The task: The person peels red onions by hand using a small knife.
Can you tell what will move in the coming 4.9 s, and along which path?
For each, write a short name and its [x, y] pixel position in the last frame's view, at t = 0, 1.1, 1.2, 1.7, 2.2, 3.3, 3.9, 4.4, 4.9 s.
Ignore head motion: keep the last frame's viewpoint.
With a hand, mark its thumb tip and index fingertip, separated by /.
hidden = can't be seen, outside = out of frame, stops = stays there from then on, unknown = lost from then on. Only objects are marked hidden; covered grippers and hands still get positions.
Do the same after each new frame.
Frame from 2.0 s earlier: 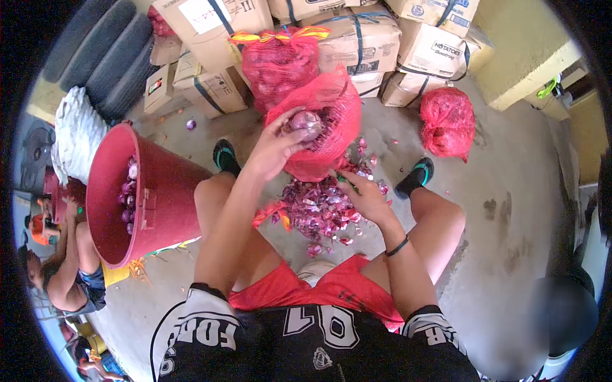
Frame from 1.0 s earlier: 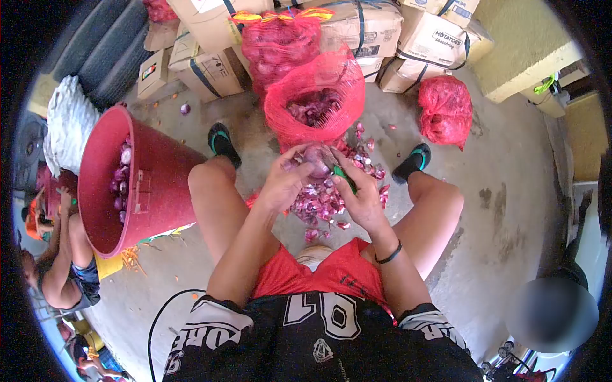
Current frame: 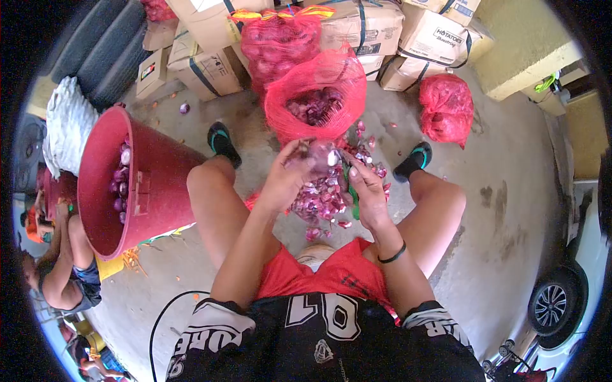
small green-handled knife: [348, 174] [352, 159] [337, 169] [336, 165] [335, 171] [382, 172] [341, 168] [340, 168] [348, 171]
right hand: [352, 171]/[340, 156] [351, 166]/[361, 143] [333, 180]/[343, 149] [335, 176]/[339, 152] [333, 178]/[337, 150] [386, 155]/[381, 140] [340, 178]/[347, 153] [340, 177]/[348, 152] [348, 181]/[352, 154]

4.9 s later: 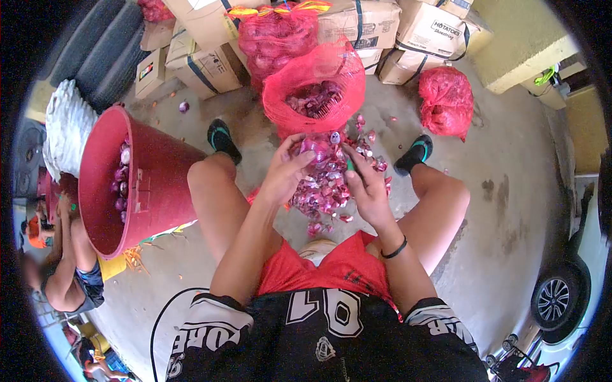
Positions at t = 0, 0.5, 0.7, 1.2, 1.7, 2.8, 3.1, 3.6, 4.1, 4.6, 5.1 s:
small green-handled knife: [348, 162] [342, 159] [347, 153] [363, 161] [373, 149] [383, 148] [417, 145] [364, 155] [370, 154] [385, 152] [373, 154]
red onion: [315, 150] [320, 153] [325, 156] [326, 159] [334, 164] [338, 172] [329, 160] [333, 168] [334, 166] [292, 140] [106, 107]
left hand: [310, 151]/[309, 136] [318, 156]/[315, 139] [322, 165]/[319, 141] [330, 171]/[325, 144] [331, 178]/[329, 144] [342, 182]/[343, 151] [329, 163]/[327, 144] [330, 172]/[330, 147] [329, 170]/[328, 146] [274, 136]/[280, 120] [250, 63]/[263, 58]
right hand: [348, 172]/[351, 145] [345, 168]/[341, 148] [351, 162]/[347, 146] [347, 167]/[351, 147] [358, 152]/[358, 153] [367, 143]/[375, 146] [402, 135]/[402, 140] [349, 159]/[350, 157] [351, 157]/[353, 160] [371, 152]/[369, 153] [358, 155]/[360, 157]

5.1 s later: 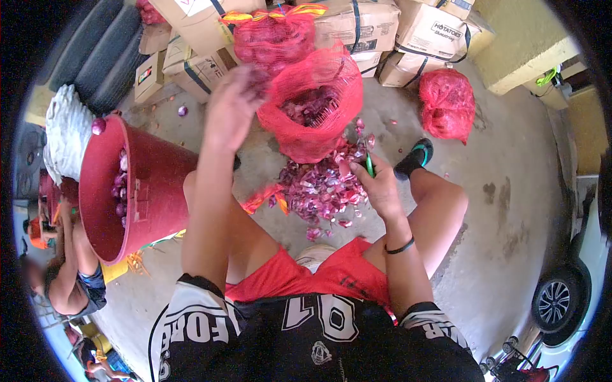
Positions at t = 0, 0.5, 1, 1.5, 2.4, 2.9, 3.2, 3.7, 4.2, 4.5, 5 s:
small green-handled knife: [369, 164] [361, 164] [347, 156] [335, 169] [345, 168] [334, 182] [336, 180] [337, 174] [342, 185] [336, 181] [365, 183]
red onion: hidden hidden [286, 105] [309, 158] [310, 159] [314, 165] [315, 171] [318, 171] [315, 173] [313, 171] [314, 178]
left hand: [241, 76]/[254, 68] [284, 122]/[284, 114] [291, 123]/[285, 88] [306, 161]/[304, 142] [304, 167]/[305, 142] [314, 177]/[310, 148] [305, 172]/[311, 153] [316, 181]/[313, 157] [318, 178]/[318, 156] [318, 178]/[317, 157] [308, 191]/[311, 155]
right hand: [353, 166]/[356, 167] [348, 165]/[357, 165] [346, 165]/[348, 147] [335, 186]/[336, 163] [342, 180]/[349, 156] [329, 192]/[337, 156] [332, 191]/[334, 163] [337, 180]/[335, 160] [343, 186]/[335, 169] [338, 187]/[330, 170] [361, 161]/[359, 149]

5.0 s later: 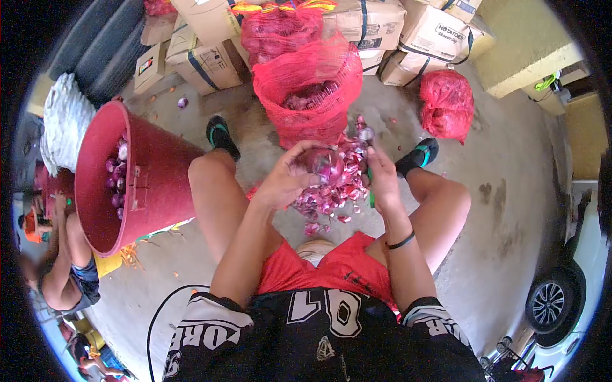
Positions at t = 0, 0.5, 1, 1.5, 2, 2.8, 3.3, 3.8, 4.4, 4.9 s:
small green-handled knife: [370, 175] [335, 165] [339, 163] [337, 162] [337, 163] [361, 164] [383, 163] [400, 150] [344, 161] [338, 166]
red onion: [323, 166] [310, 152] [312, 152] [312, 151] [315, 152] [316, 152] [318, 156] [323, 167] [312, 154] [316, 159]
left hand: [318, 179]/[320, 144] [319, 158]/[308, 137] [320, 157]/[309, 137] [319, 158]/[309, 136] [319, 158]/[310, 135] [322, 162]/[319, 131] [319, 168]/[319, 137] [327, 175]/[328, 147] [313, 151]/[307, 132] [306, 145]/[310, 137]
right hand: [368, 153]/[364, 141] [333, 176]/[341, 145] [337, 171]/[341, 143] [337, 171]/[338, 145] [336, 174]/[337, 148] [358, 162]/[355, 140] [383, 149]/[382, 127] [381, 143]/[379, 146] [344, 170]/[344, 148] [337, 177]/[336, 150]

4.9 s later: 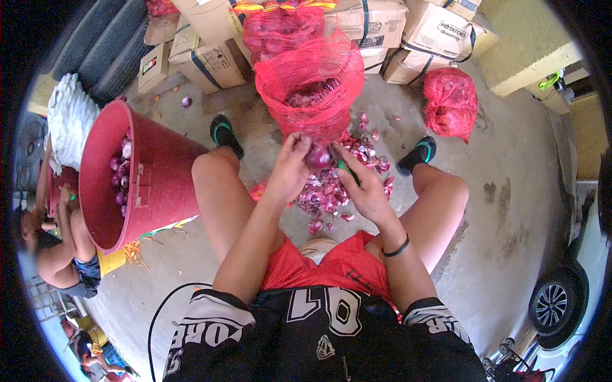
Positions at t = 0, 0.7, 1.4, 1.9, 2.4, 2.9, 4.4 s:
small green-handled knife: [339, 162] [336, 164] [355, 161] [337, 168] [363, 158] [375, 173] [355, 162]
left hand: [307, 141]/[311, 133] [325, 163]/[315, 141] [316, 154]/[316, 138] [318, 158]/[320, 141] [323, 174]/[325, 138] [315, 163]/[310, 133] [326, 165]/[315, 136]
right hand: [338, 173]/[338, 146] [334, 174]/[340, 142] [353, 171]/[357, 145] [341, 180]/[339, 151] [364, 160]/[360, 142] [374, 155]/[374, 137] [355, 166]/[351, 147]

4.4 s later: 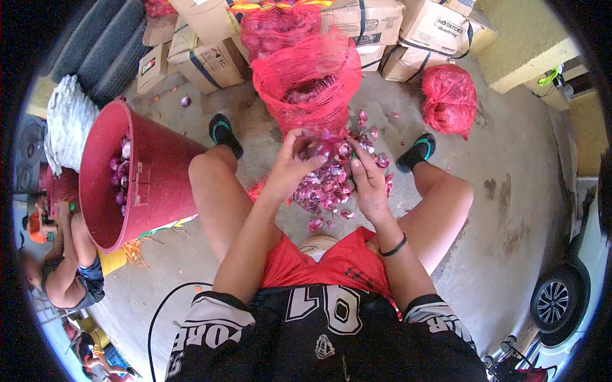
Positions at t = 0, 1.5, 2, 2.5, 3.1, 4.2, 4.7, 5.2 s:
small green-handled knife: [353, 158] [371, 154] [334, 161] [338, 159] [373, 165] [355, 168] stops
red onion: [315, 151] [312, 148] [309, 147] [312, 148] [315, 147] [292, 135] hidden hidden
left hand: [324, 161]/[312, 133] [310, 158]/[308, 129] [308, 148]/[308, 129] [309, 149]/[308, 129] [303, 149]/[312, 126] [268, 129]/[300, 128] [214, 60]/[233, 50] [291, 103]/[287, 109]
right hand: [353, 162]/[349, 142] [360, 155]/[365, 143] [330, 171]/[336, 139] [335, 167]/[334, 143] [375, 150]/[374, 129] [350, 174]/[354, 155] [344, 176]/[346, 161] [342, 178]/[353, 175]

